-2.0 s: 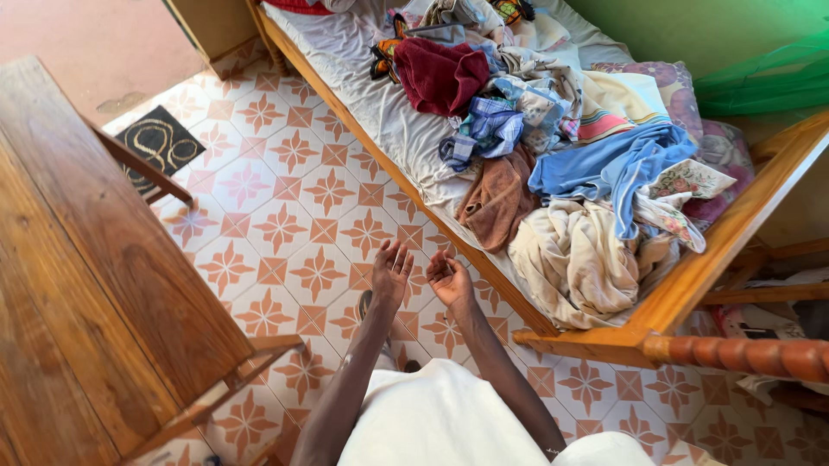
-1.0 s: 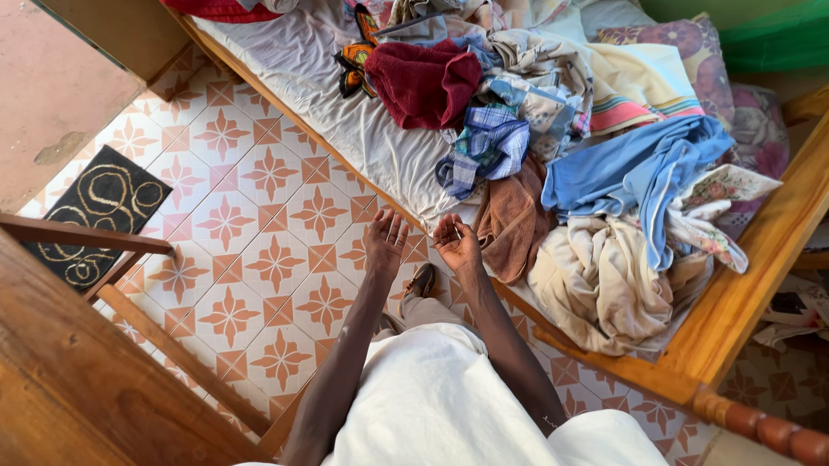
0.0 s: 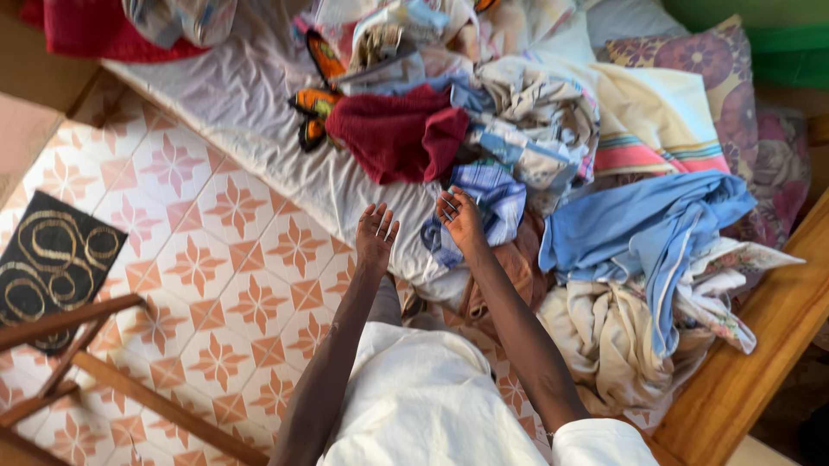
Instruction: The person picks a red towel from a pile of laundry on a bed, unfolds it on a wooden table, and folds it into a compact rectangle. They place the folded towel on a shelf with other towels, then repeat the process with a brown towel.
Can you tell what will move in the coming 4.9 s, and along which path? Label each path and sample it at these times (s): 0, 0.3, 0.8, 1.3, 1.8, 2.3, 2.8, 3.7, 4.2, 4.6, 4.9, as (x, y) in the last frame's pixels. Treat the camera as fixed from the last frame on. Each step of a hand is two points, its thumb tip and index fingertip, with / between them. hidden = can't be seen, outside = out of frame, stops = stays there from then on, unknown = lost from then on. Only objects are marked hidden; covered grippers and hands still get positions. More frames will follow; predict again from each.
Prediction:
red towel: (398, 133) (398, 133) (395, 132) (396, 140) (397, 160) (385, 194) (364, 206) (189, 297) (102, 408) outside outside
left hand: (372, 215)/(372, 207) (369, 160)/(372, 154) (377, 143)/(382, 140) (408, 146)/(394, 151) (402, 184)/(413, 166) (371, 212)/(381, 201) (349, 250)/(334, 216) (49, 439)/(12, 444) outside outside outside
right hand: (457, 193)/(454, 187) (445, 134)/(454, 142) (434, 120)/(444, 120) (428, 177)/(425, 154) (481, 148)/(466, 152) (420, 185)/(417, 167) (368, 203)/(361, 199) (149, 253)/(160, 258) outside outside outside

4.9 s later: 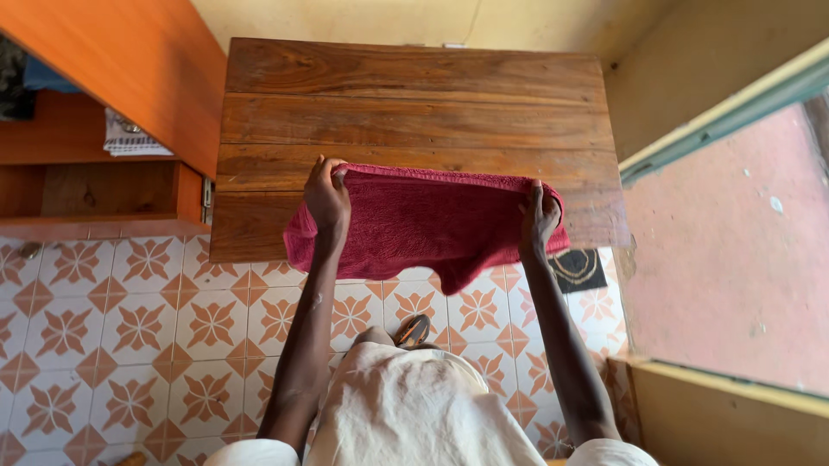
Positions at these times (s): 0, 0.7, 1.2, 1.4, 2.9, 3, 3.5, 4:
red towel: (430, 223) (419, 202) (421, 182) stops
left hand: (342, 167)/(342, 164) (346, 119)/(344, 109) (372, 162)/(368, 140) (368, 182)/(363, 163) (419, 172)/(416, 147) (421, 172)/(415, 147) (417, 174)/(410, 156) (414, 172)/(405, 158)
right hand: (541, 183)/(531, 197) (521, 134)/(520, 156) (453, 141)/(472, 126) (436, 169)/(449, 152) (419, 160)/(422, 139) (420, 160)/(421, 140) (418, 164)/(425, 144) (416, 168)/(417, 146)

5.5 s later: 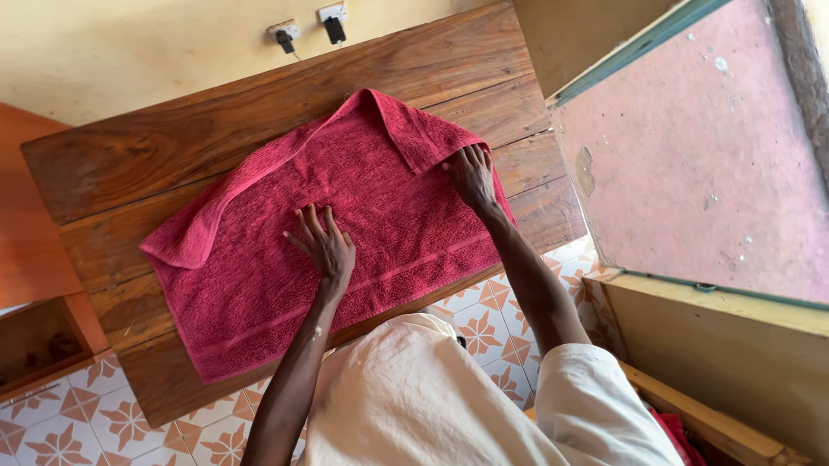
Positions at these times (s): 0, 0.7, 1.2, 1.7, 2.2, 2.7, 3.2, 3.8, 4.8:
red towel: (337, 233) (349, 211) (336, 211) (336, 218) (323, 224) (309, 225) (285, 236) (267, 237) (267, 237)
left hand: (340, 233)/(326, 209) (371, 186)/(353, 172) (362, 174)/(342, 151) (362, 175)/(341, 154) (289, 191)/(268, 176) (202, 212)/(177, 195) (188, 207)/(148, 183) (179, 204)/(131, 178) (195, 290)/(169, 273)
right hand: (444, 167)/(455, 149) (432, 135)/(440, 109) (419, 106)/(426, 78) (336, 147)/(321, 136) (310, 161)/(288, 111) (298, 156)/(294, 123) (255, 219)/(260, 190) (249, 220)/(254, 189) (216, 272)/(217, 241)

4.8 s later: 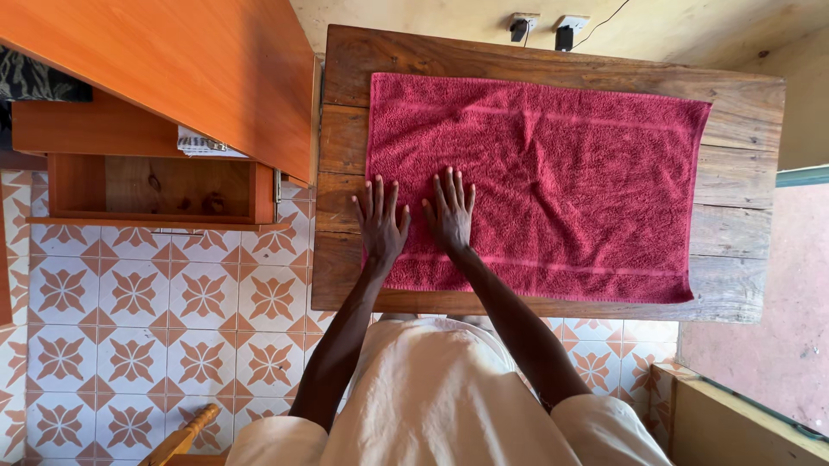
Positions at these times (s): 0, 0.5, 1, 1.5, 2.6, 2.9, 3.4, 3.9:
red towel: (534, 189) (534, 189) (534, 189) (534, 189) (534, 189) (534, 189) (534, 189) (508, 190)
left hand: (407, 206)/(394, 182) (400, 214)/(388, 190) (408, 226)/(400, 199) unknown
right hand: (426, 199)/(440, 173) (420, 207)/(432, 181) (421, 209)/(432, 182) (451, 205)/(462, 181) (508, 228)/(518, 208) (500, 215)/(516, 197) (481, 184)/(493, 162) (470, 177)/(493, 157)

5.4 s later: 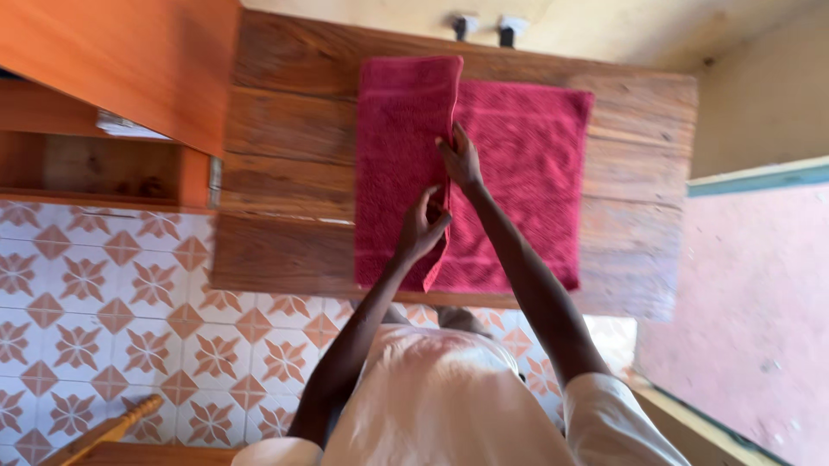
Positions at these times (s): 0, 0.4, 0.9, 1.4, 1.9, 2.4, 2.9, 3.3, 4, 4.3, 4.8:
red towel: (447, 177) (496, 190) (511, 182) (509, 183) (509, 183) (502, 186) (504, 187) (484, 174) (479, 183) (480, 186) (440, 183)
left hand: (450, 213)/(441, 187) (542, 223)/(533, 194) (606, 238)/(605, 199) (566, 279)/(565, 264) (460, 256)/(441, 248) (414, 244)/(405, 239) (432, 249)/(413, 241) (401, 230)/(387, 225) (394, 245)/(382, 236) (396, 247)/(380, 236) (420, 240)/(411, 215)
right hand: (437, 137)/(441, 120) (529, 141)/(549, 102) (582, 137)/(587, 101) (588, 162)/(607, 139) (579, 234)/(577, 233) (561, 254)/(558, 250) (562, 247)/(565, 241) (537, 235)/(547, 242) (540, 252)/(549, 246) (539, 255)/(555, 253) (483, 246)/(502, 220)

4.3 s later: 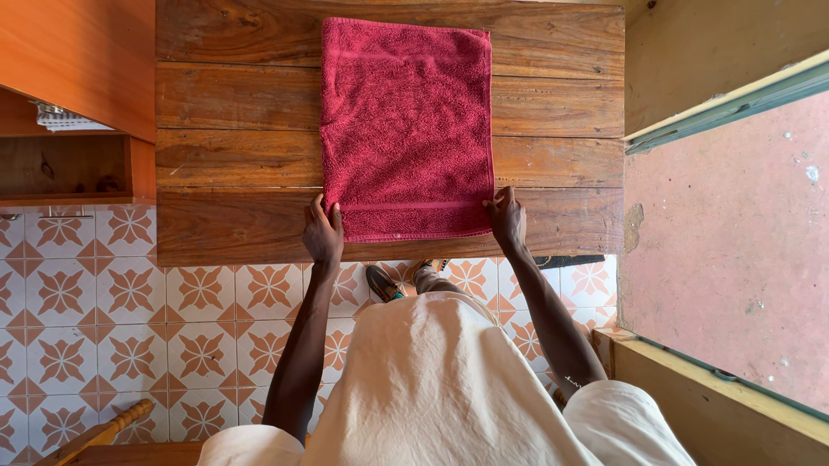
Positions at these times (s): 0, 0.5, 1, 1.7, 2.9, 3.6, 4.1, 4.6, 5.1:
red towel: (408, 131) (366, 130) (366, 130) (366, 130) (366, 130) (379, 138) (380, 146) stops
left hand: (336, 204)/(319, 194) (361, 195)/(348, 171) (327, 200)/(309, 173) (319, 188)/(306, 173) (358, 172)/(340, 148) (318, 63)/(290, 47) (299, 52)/(289, 52) (374, 73)/(369, 57) (370, 72)/(343, 44)
right hand: (484, 200)/(499, 196) (424, 195)/(439, 166) (387, 193)/(396, 165) (407, 180)/(426, 158) (400, 178)/(404, 152) (456, 58)/(470, 62) (455, 64)/(464, 65) (447, 66)/(466, 45) (400, 73)/(423, 45)

